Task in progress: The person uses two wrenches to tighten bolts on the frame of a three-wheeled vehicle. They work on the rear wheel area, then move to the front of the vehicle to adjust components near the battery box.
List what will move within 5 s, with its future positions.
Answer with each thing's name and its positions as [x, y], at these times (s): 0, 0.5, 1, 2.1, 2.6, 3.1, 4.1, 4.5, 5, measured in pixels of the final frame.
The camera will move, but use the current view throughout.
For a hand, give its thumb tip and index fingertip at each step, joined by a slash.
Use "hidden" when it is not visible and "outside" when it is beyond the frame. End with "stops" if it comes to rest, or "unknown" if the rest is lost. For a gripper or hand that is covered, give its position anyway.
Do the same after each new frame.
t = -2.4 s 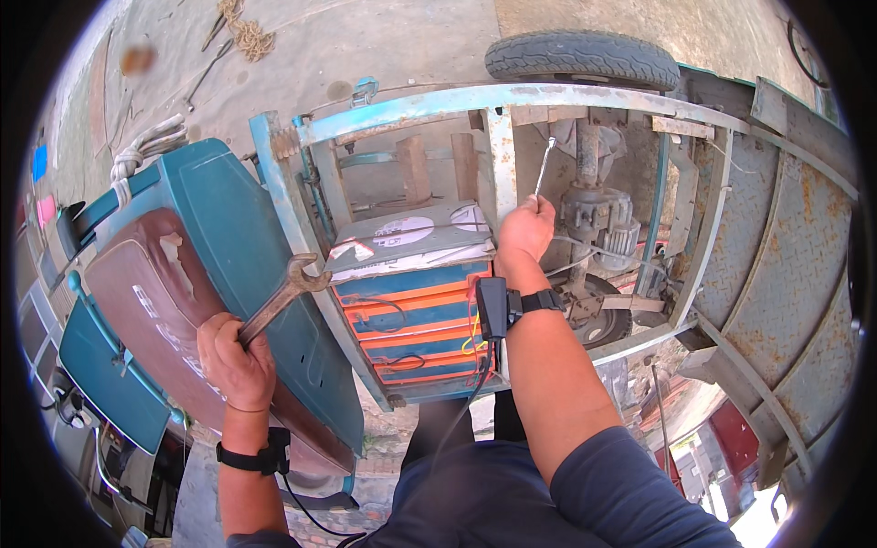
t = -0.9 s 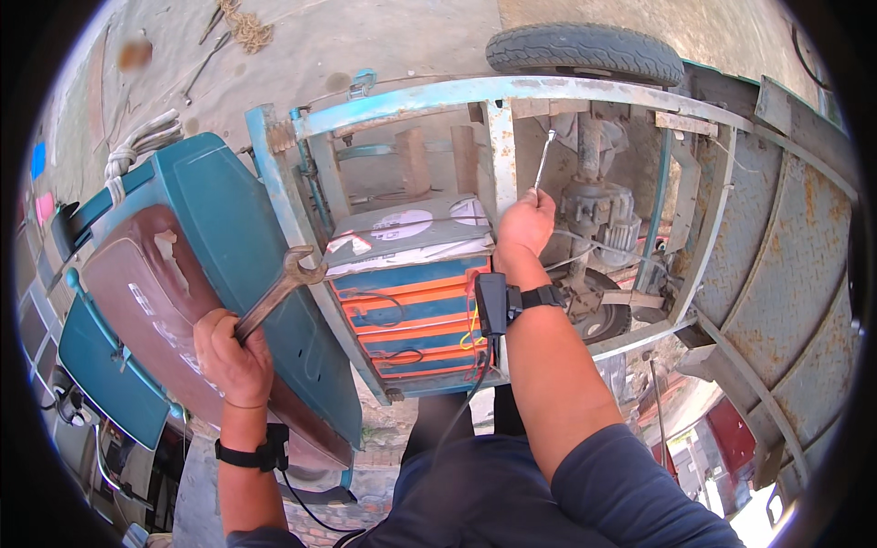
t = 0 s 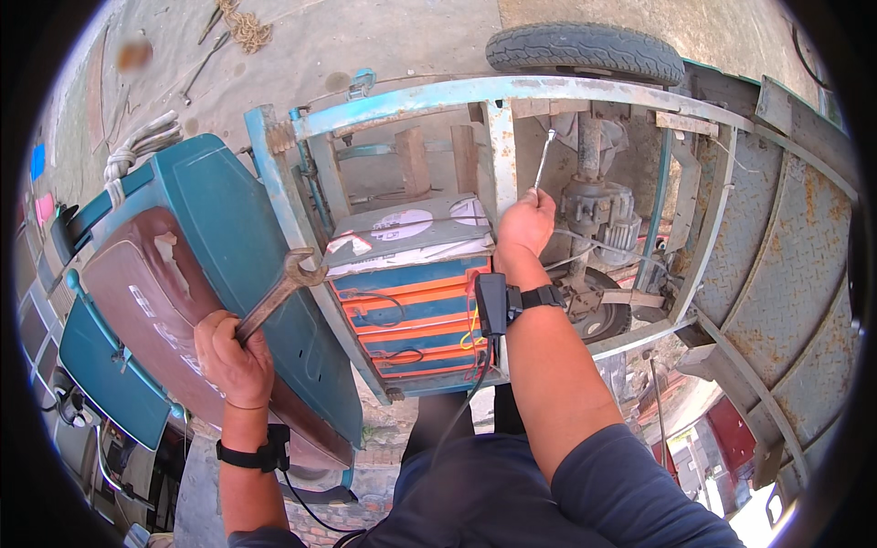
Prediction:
large rusty open-end wrench: [271, 300] [266, 299] [266, 298] [267, 297] [266, 294] [253, 262] [436, 420] [432, 426] [534, 432]
silver combination wrench: [540, 167] [538, 167] [539, 166] [538, 167] [539, 164] [548, 163] [594, 417] [579, 434] [585, 440]
left hand: [251, 317]/[235, 320] [254, 317]/[234, 320] [252, 316]/[234, 319] [253, 317]/[233, 319] [250, 314]/[232, 316] [241, 297]/[224, 302] [439, 429]/[427, 428] [429, 445]/[415, 436] [521, 448]/[514, 443]
right hand: [535, 190]/[536, 191] [533, 190]/[534, 191] [533, 191]/[532, 194] [533, 190]/[532, 193] [534, 188]/[534, 188] [543, 182]/[537, 179] [591, 427]/[588, 421] [575, 446]/[572, 437] [582, 450]/[578, 443]

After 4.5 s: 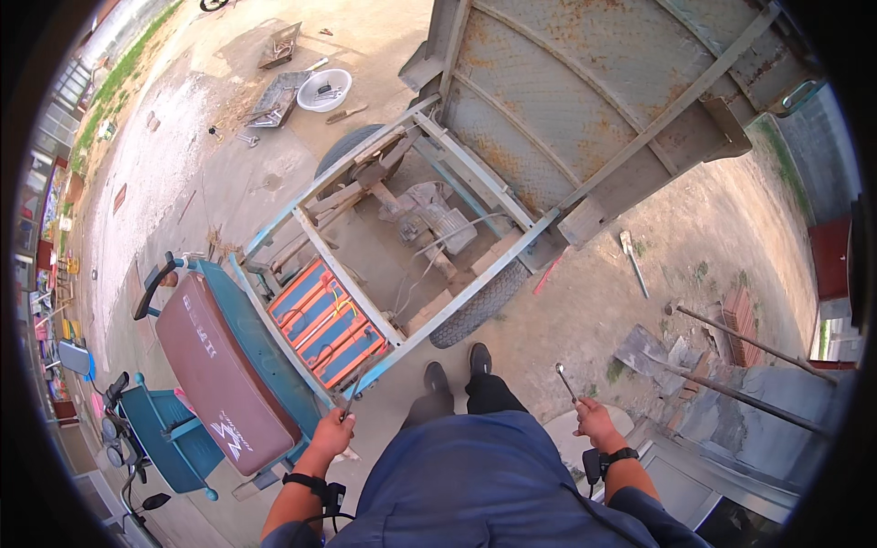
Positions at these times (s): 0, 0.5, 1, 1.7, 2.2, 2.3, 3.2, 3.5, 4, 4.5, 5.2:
large rusty open-end wrench: [351, 397] [435, 371] [540, 321] [623, 249] [666, 212] [669, 208] [681, 133] [676, 125] [674, 109] [633, 56] [589, 30]
silver combination wrench: [571, 390] [617, 405] [667, 399] [689, 367] [722, 323] [727, 315] [743, 210] [738, 172] [711, 106] [681, 67] outside
left hand: [354, 416]/[349, 418] [433, 392]/[428, 393] [541, 336]/[527, 337] [624, 259]/[608, 256] [670, 220]/[658, 219] [673, 215]/[661, 214] [686, 139]/[678, 140] [683, 131]/[677, 135] [682, 113]/[680, 121] [640, 57]/[639, 67] [599, 29]/[602, 39]
right hand: [575, 404]/[573, 402] [620, 416]/[615, 415] [667, 407]/[661, 407] [690, 374]/[684, 376] [724, 328]/[717, 330] [729, 321]/[722, 323] [742, 215]/[742, 218] [739, 175]/[739, 182] [714, 109]/[716, 116] [685, 69]/[687, 76] outside/[602, 2]

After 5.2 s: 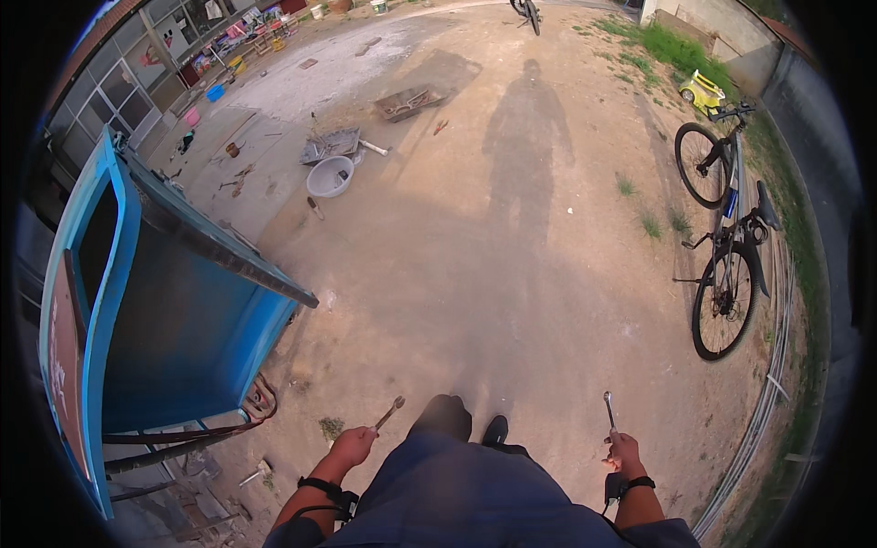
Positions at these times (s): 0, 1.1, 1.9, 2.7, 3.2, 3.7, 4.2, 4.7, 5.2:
large rusty open-end wrench: [385, 418] [350, 266] [286, 228] [251, 224] [227, 230] [226, 224] [223, 232] [224, 268] [230, 287]
silver combination wrench: [611, 418] [472, 157] [367, 138] [273, 147] [234, 170] [214, 188] [198, 205] [198, 243] [209, 270]
left hand: [374, 434]/[375, 441] [347, 271]/[356, 285] [282, 230]/[289, 242] [248, 223]/[257, 231] [225, 228]/[233, 234] [224, 219]/[232, 218] [223, 222]/[228, 223] [222, 262]/[228, 261] [229, 278]/[235, 279]
right hand: [612, 432]/[605, 446] [479, 155]/[485, 168] [371, 133]/[380, 140] [276, 142]/[284, 145] [235, 164]/[244, 164] [213, 181]/[221, 178] [196, 198]/[203, 194] [193, 236]/[198, 233] [204, 265]/[209, 264]

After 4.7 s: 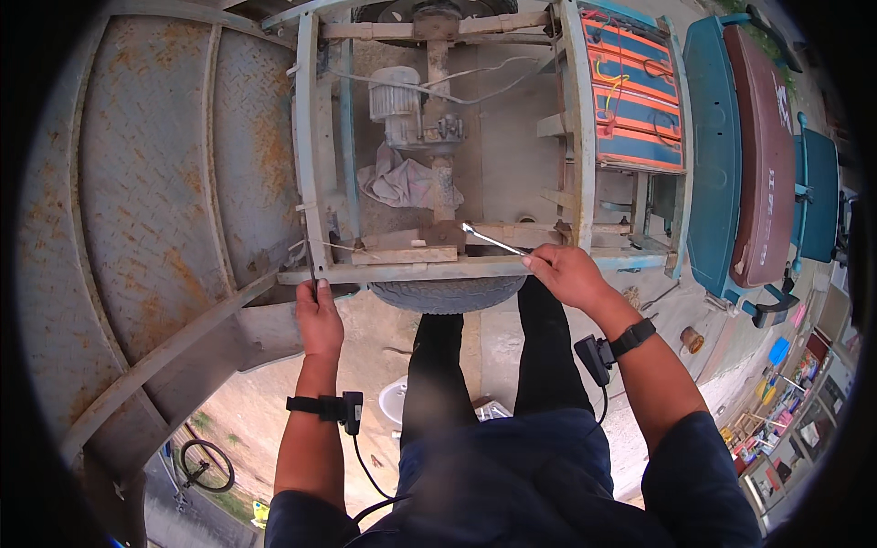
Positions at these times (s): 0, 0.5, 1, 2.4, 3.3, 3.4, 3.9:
large rusty open-end wrench: [311, 271] [276, 248] [414, 254] [477, 231] [462, 236] [458, 233] [465, 228]
silver combination wrench: [503, 245] [423, 204] [393, 249] [384, 345] [394, 350] [393, 350] [382, 359]
left hand: [320, 281]/[321, 287] [298, 256]/[294, 262] [428, 279]/[415, 275] [380, 334]/[381, 327] [388, 338]/[396, 333] [388, 338]/[397, 333] [383, 352]/[387, 351]
right hand: [526, 259]/[534, 267] [443, 205]/[453, 208] [415, 265]/[415, 246] [481, 253]/[473, 242] [474, 253]/[460, 229] [473, 249]/[459, 224] [464, 245]/[463, 224]

